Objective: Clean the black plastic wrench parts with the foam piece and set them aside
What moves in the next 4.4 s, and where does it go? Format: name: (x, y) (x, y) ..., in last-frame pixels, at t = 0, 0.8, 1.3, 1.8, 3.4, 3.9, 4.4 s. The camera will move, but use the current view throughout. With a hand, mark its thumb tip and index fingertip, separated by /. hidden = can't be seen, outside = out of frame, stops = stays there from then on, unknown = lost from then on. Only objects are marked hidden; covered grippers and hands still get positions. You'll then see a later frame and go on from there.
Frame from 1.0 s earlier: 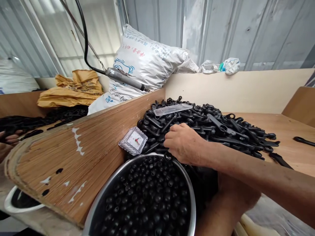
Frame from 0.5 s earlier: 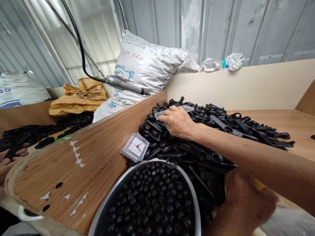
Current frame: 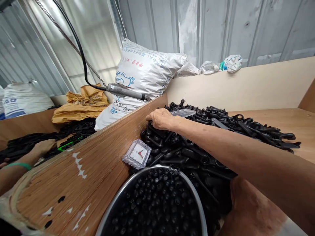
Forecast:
clear plastic lid: (180, 113) (212, 131) (224, 158) (224, 158) (140, 119) (147, 119) hidden
black plastic wrench part: hidden (188, 122) outside outside stops
small pale foam piece: hidden (273, 184) (269, 181) (272, 186) (273, 187) (271, 183) (261, 180)
left hand: (278, 195)/(278, 181) (287, 199)/(274, 181) (290, 191)/(259, 171) (288, 197)/(268, 178) (288, 202)/(272, 181) (286, 190)/(261, 171) (278, 189)/(240, 166)
right hand: (153, 122)/(148, 121) (201, 117)/(195, 111) outside outside (169, 109)/(159, 109) unknown

